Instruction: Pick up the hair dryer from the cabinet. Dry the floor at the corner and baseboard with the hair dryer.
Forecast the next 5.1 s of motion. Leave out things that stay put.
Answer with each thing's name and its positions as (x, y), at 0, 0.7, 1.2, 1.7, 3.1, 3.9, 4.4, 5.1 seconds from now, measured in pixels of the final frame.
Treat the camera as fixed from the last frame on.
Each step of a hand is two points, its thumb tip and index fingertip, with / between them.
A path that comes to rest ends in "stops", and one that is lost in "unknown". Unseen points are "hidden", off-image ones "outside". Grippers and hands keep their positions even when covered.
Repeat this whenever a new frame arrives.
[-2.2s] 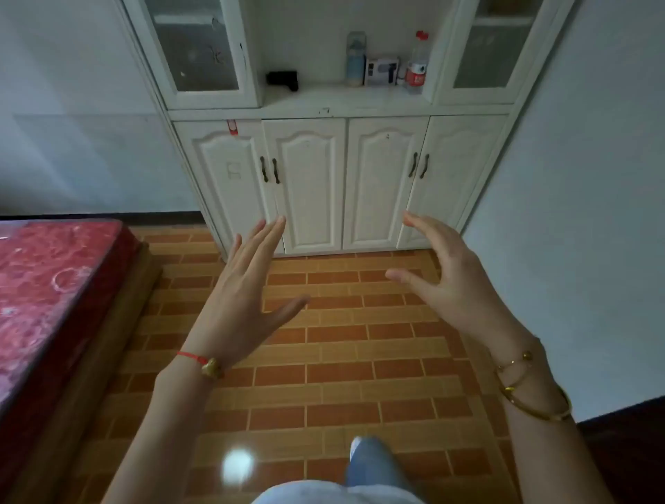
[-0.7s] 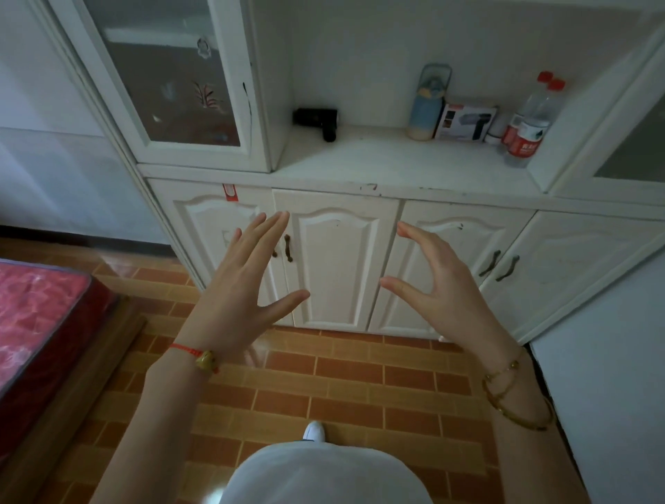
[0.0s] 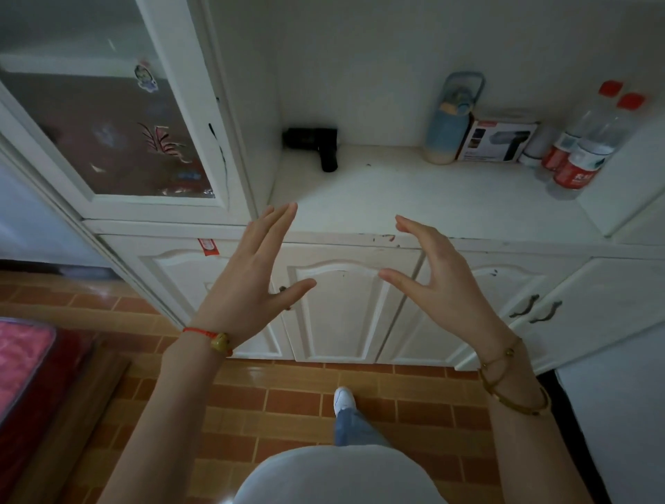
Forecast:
black handheld hair dryer: (316, 140) (316, 140) (316, 140) (320, 139) (462, 202) outside outside outside
left hand: (315, 279)/(293, 204) (317, 170)/(299, 138) (307, 160)/(291, 137) (311, 161)/(298, 145) (432, 166)/(436, 179) outside outside outside
right hand: (381, 270)/(396, 218) (349, 143)/(356, 135) (321, 142)/(336, 150) (323, 146)/(332, 155) (462, 205)/(443, 210) outside outside outside

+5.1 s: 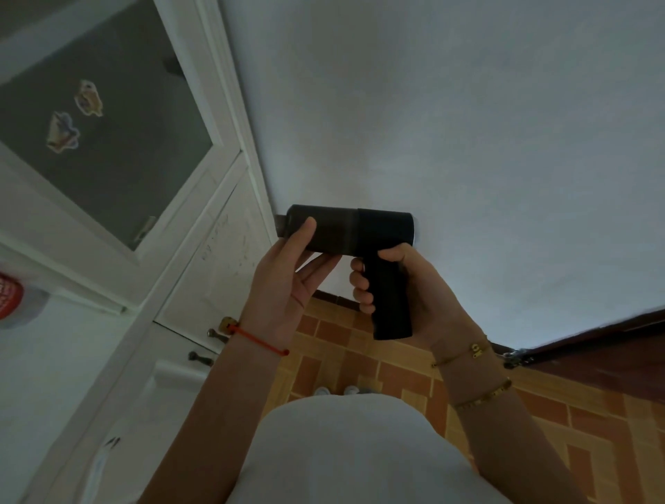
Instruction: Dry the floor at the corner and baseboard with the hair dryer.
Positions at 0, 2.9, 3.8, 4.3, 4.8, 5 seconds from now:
black handheld hair dryer: (365, 235) (304, 298) (304, 303) (298, 306) (294, 318) (293, 323)
left hand: (312, 227)/(318, 220) (311, 334)/(302, 321) (308, 337)/(298, 325) (305, 340)/(294, 328) (304, 349)/(292, 337) (304, 352)/(292, 342)
right hand: (373, 256)/(356, 270) (301, 303)/(307, 298) (300, 306)/(304, 312) (294, 310)/(299, 315) (290, 323)/(295, 328) (289, 327)/(294, 334)

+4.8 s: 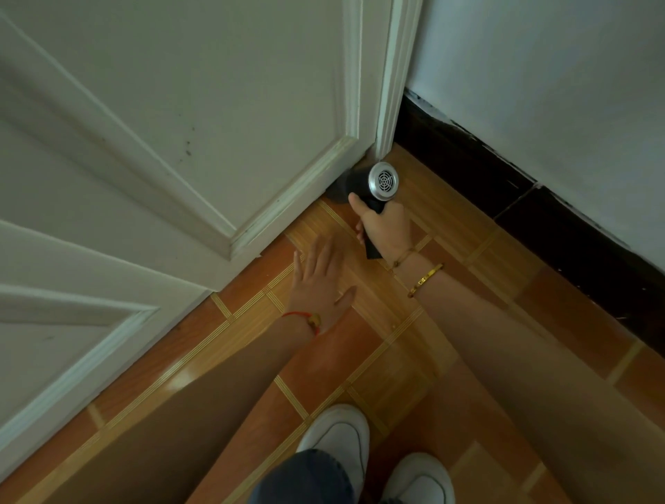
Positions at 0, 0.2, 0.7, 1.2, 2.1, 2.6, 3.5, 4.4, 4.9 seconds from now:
black handheld hair dryer: (367, 186) (357, 196) (334, 219) (316, 236) (374, 209) (407, 196) (415, 173) (424, 196) (479, 202)
left hand: (354, 284)/(339, 242) (351, 295)/(333, 253) (334, 313)/(314, 268) (320, 327)/(300, 280) (341, 303)/(323, 256) (372, 287)/(358, 242) (388, 275)/(374, 227) (390, 285)/(378, 235) (389, 286)/(379, 233)
right hand: (351, 198)/(357, 219) (342, 208)/(347, 232) (321, 232)/(328, 253) (304, 251)/(311, 268) (359, 220)/(361, 235) (394, 204)/(393, 224) (398, 182)/(397, 206) (407, 206)/(408, 227) (456, 199)/(456, 223)

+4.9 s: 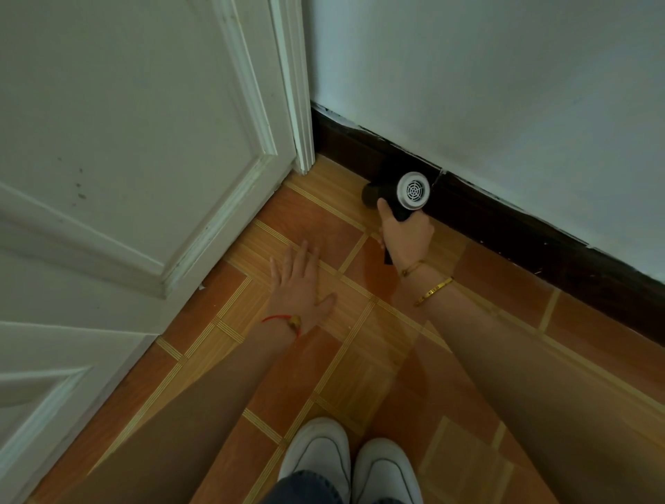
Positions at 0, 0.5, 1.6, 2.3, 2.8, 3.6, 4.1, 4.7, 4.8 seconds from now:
black handheld hair dryer: (398, 195) (355, 217) (389, 221) (413, 225) (456, 222) (457, 236) (459, 246) (504, 252) (507, 254)
left hand: (336, 290)/(316, 241) (335, 290)/(308, 243) (356, 291)/(333, 240) (375, 291)/(353, 240) (385, 294)/(368, 239) (400, 297)/(385, 245) (406, 301)/(391, 246) (420, 301)/(410, 245) (422, 300)/(410, 245)
right hand: (377, 196)/(384, 218) (344, 229)/(350, 248) (376, 232)/(382, 253) (397, 236)/(401, 258) (438, 226)/(441, 240) (440, 246)/(442, 262) (441, 258)/(444, 265) (484, 257)/(486, 267) (485, 259)/(487, 268)

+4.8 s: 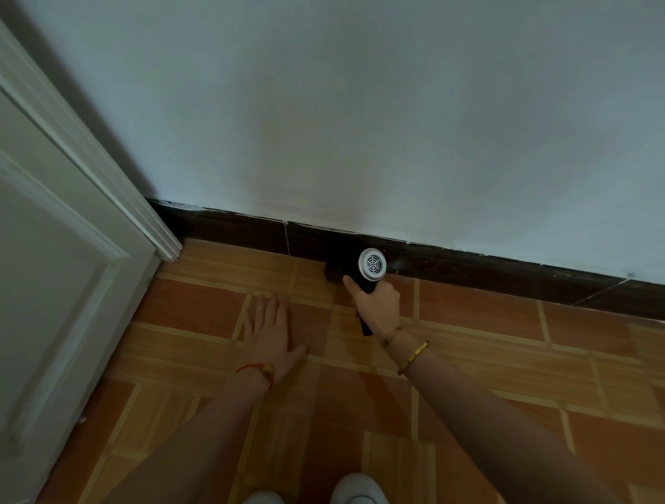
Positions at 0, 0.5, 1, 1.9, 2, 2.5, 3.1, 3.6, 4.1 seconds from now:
black handheld hair dryer: (359, 269) (352, 277) (361, 276) (386, 290) (391, 289) (405, 287) (438, 297) (442, 322) (485, 301)
left hand: (309, 334)/(284, 291) (316, 333)/(291, 287) (328, 333)/(301, 288) (357, 339)/(331, 289) (358, 340)/(332, 289) (353, 343)/(328, 291) (372, 352)/(349, 290) (409, 364)/(388, 299) (432, 356)/(413, 293)
right hand: (344, 279)/(352, 285) (340, 290)/(347, 296) (350, 288)/(358, 297) (374, 303)/(384, 314) (380, 300)/(389, 309) (390, 299)/(399, 310) (422, 304)/(429, 316) (431, 332)/(440, 342) (472, 308)/(473, 323)

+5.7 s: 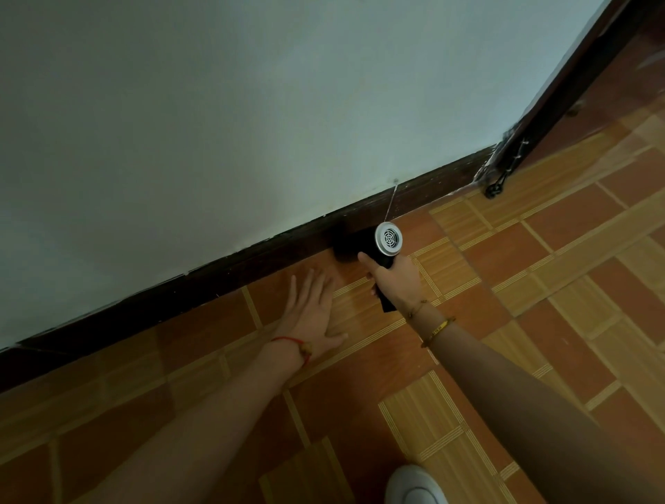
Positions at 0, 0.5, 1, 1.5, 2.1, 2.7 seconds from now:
black handheld hair dryer: (371, 243) (420, 219) (437, 212) (443, 209) (481, 192) (474, 197)
right hand: (362, 255)/(370, 265) (411, 230)/(418, 244) (428, 221)/(434, 238) (434, 217)/(438, 233) (472, 198)/(477, 207) (464, 204)/(468, 214)

